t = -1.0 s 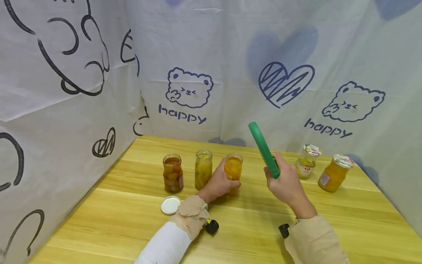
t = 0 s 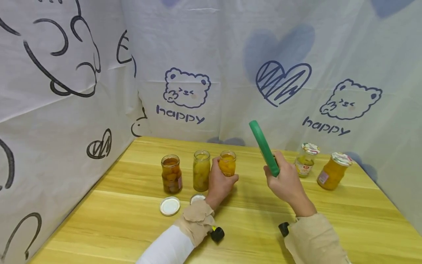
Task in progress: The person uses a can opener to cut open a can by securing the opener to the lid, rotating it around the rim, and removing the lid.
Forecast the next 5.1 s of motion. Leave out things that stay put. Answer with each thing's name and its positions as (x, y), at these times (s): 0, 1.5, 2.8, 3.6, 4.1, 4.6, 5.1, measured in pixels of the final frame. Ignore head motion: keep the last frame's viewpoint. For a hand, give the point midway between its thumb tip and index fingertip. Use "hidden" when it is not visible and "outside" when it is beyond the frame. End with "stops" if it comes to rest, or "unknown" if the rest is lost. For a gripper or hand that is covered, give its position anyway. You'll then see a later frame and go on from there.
green jar opener: (268, 156) (267, 155) (259, 163) (261, 163) (268, 160) (272, 159) (275, 158)
white jar lid: hidden (263, 154) (253, 164) (254, 165) (254, 166) (254, 170) (249, 188)
left hand: (229, 164) (243, 157) (252, 161) (253, 162) (255, 165) (256, 169) (250, 186)
right hand: (261, 163) (259, 163) (247, 180) (251, 176) (255, 173) (259, 172) (261, 169)

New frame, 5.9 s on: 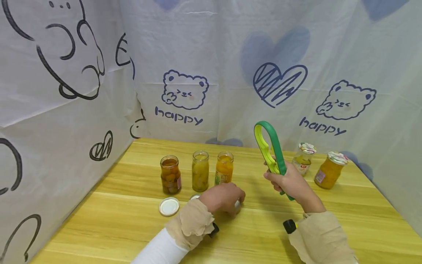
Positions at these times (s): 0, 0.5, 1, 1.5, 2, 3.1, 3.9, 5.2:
green jar opener: (273, 158) (273, 158) (274, 158) (275, 158) (276, 158) (278, 158) (294, 158) (324, 159)
white jar lid: (236, 204) (233, 206) (230, 205) (229, 204) (228, 205) hidden hidden (222, 205)
left hand: (234, 205) (230, 208) (228, 206) (226, 204) (224, 204) (238, 203) (261, 184) (287, 165)
right hand: (261, 170) (261, 169) (261, 170) (262, 170) (262, 170) (266, 171) (280, 169) (309, 169)

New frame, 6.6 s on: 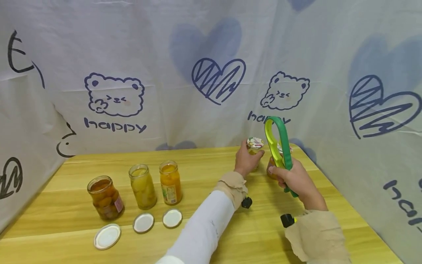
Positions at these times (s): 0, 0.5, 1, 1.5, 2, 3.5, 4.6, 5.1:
green jar opener: (281, 154) (279, 154) (274, 156) (269, 157) (261, 160) (240, 166) (229, 167) (222, 168)
small jar of pale yellow fruit: (253, 156) (245, 157) (235, 159) (229, 162) (223, 166) (212, 178) (209, 183) (208, 186)
white jar lid with colorful print: (255, 143) (247, 144) (237, 147) (231, 149) (225, 153) (214, 163) (213, 169) (211, 172)
left hand: (252, 144) (246, 145) (238, 148) (232, 152) (227, 156) (220, 166) (219, 172) (218, 174)
right hand: (265, 165) (264, 166) (261, 166) (256, 166) (250, 170) (234, 177) (227, 176) (226, 176)

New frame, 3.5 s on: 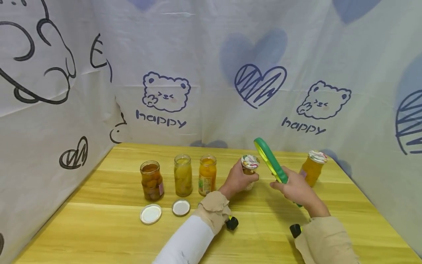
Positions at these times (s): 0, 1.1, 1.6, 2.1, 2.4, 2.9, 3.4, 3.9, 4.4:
green jar opener: (274, 168) (263, 168) (256, 168) (250, 167) (249, 167) stops
right hand: (268, 177) (261, 176) (260, 175) (258, 173) (258, 175) (256, 175) stops

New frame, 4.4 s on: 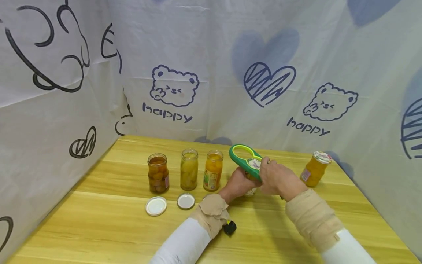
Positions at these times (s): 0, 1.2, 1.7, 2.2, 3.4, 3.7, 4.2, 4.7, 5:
left hand: (257, 171) (258, 172) (260, 174) (261, 176) (261, 181) (261, 180) stops

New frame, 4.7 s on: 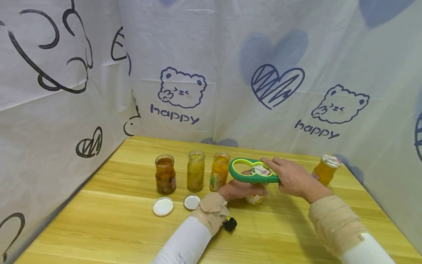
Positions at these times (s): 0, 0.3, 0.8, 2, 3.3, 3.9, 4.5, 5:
green jar opener: (260, 171) (259, 170) (260, 168) (279, 156) (283, 157) (284, 157) (280, 159) (277, 160)
small jar of pale yellow fruit: (256, 190) (256, 190) (255, 189) (251, 182) (252, 180) (251, 186) stops
white jar lid with colorful print: (262, 171) (261, 170) (262, 167) (275, 155) (279, 155) (280, 155) (275, 157) (272, 159)
left hand: (265, 182) (265, 181) (263, 179) (257, 178) (256, 166) (258, 160) (265, 155) (270, 157)
right hand: (267, 168) (266, 168) (267, 166) (266, 171) (269, 171) (269, 165) (268, 174) (267, 178)

